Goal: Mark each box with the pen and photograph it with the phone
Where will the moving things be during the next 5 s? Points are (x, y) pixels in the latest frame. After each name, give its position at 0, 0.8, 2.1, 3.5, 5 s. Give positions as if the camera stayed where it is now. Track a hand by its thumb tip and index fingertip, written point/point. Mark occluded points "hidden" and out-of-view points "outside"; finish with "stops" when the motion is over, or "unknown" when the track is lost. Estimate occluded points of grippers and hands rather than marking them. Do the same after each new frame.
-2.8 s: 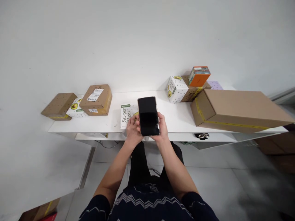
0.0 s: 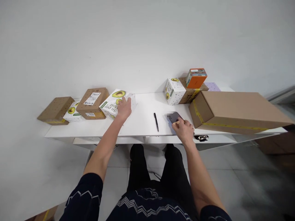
black pen: (156, 122) (156, 122) (156, 122) (156, 122) (169, 121)
small white avocado box: (175, 91) (175, 88) (139, 106) (139, 126) (131, 121)
left hand: (127, 107)/(128, 100) (138, 118)/(140, 114) (129, 122)/(129, 118) (131, 130)/(127, 129) (133, 132)/(120, 124)
right hand: (174, 124)/(179, 119) (174, 98)/(187, 91) (150, 108)/(155, 106) (147, 133)/(147, 135) (166, 121)/(167, 124)

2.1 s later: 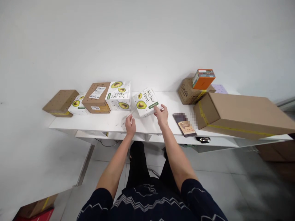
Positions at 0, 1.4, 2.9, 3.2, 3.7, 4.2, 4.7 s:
black pen: (160, 120) (160, 120) (173, 120) (175, 123) (177, 123) (179, 124) (167, 112)
small white avocado box: (146, 103) (144, 122) (136, 116) (139, 116) (151, 121) (155, 121) (155, 121)
left hand: (133, 118)/(133, 115) (134, 126)/(131, 125) (137, 128)/(124, 120) (139, 130)/(128, 121) (151, 137)/(155, 130) (156, 135)/(163, 129) (162, 132)/(160, 127)
right hand: (155, 106)/(160, 104) (150, 130)/(150, 132) (170, 119)/(171, 123) (169, 121)/(170, 122) (172, 120)/(171, 119) (173, 120)/(175, 120) (159, 111)/(159, 111)

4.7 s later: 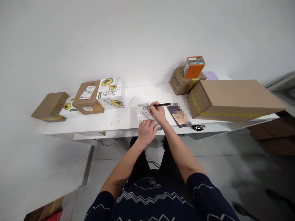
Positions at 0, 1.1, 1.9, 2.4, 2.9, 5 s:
black pen: (159, 105) (156, 104) (175, 103) (162, 112) stops
smartphone: (179, 115) (179, 115) (179, 115) (179, 115) (177, 114) (149, 120)
left hand: (156, 126)/(155, 121) (148, 121)/(149, 116) stops
right hand: (151, 105)/(152, 105) (149, 107)/(149, 109) (166, 100)/(166, 103) (164, 115)/(167, 117) (171, 114)/(179, 110) (155, 116)/(144, 116)

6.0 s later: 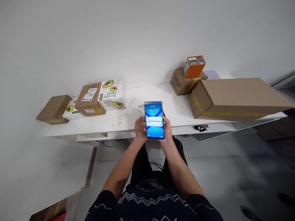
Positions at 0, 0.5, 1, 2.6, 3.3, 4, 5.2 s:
smartphone: (154, 120) (180, 112) (179, 114) stops
small orange and green box: (195, 67) (195, 67) (195, 67) (195, 67) (169, 82) (143, 119) (144, 116)
right hand: (162, 115)/(151, 115) (176, 114)/(182, 111) (174, 115)/(180, 112) (149, 91)/(151, 91) (168, 89)/(171, 85) (148, 112)/(146, 113) (151, 110)/(150, 109)

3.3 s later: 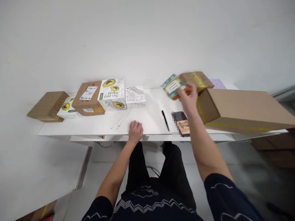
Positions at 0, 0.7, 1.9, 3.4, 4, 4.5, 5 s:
small orange and green box: (175, 87) (145, 124) (146, 121) (143, 118) (140, 120) stops
left hand: (141, 126)/(143, 125) (134, 124)/(135, 119) (138, 128)/(138, 123) (145, 125)/(137, 118) (136, 124)/(132, 122) (135, 126)/(131, 122) (146, 128)/(139, 121)
right hand: (174, 95)/(177, 91) (150, 118)/(148, 118) (153, 116)/(152, 113) (155, 117)/(150, 117) stops

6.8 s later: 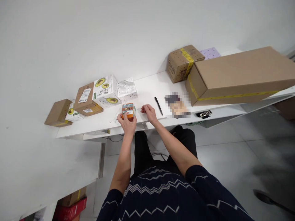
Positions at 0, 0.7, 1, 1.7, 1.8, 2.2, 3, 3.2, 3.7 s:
black pen: (159, 106) (159, 105) (156, 103) (155, 105) (155, 105) (153, 105) (156, 104) (159, 99) (154, 110)
small orange and green box: (129, 111) (129, 113) (133, 115) (139, 113) stops
left hand: (134, 117)/(128, 112) (126, 116)/(121, 116) (130, 118)/(127, 118) (140, 119)/(138, 114) stops
right hand: (145, 105)/(142, 108) (159, 108)/(161, 107) (155, 105)/(157, 107) (144, 106)/(145, 108) (145, 106)/(145, 109) (144, 106)/(145, 108) (153, 102)/(152, 105) (153, 104)/(154, 104) (158, 108)/(164, 105)

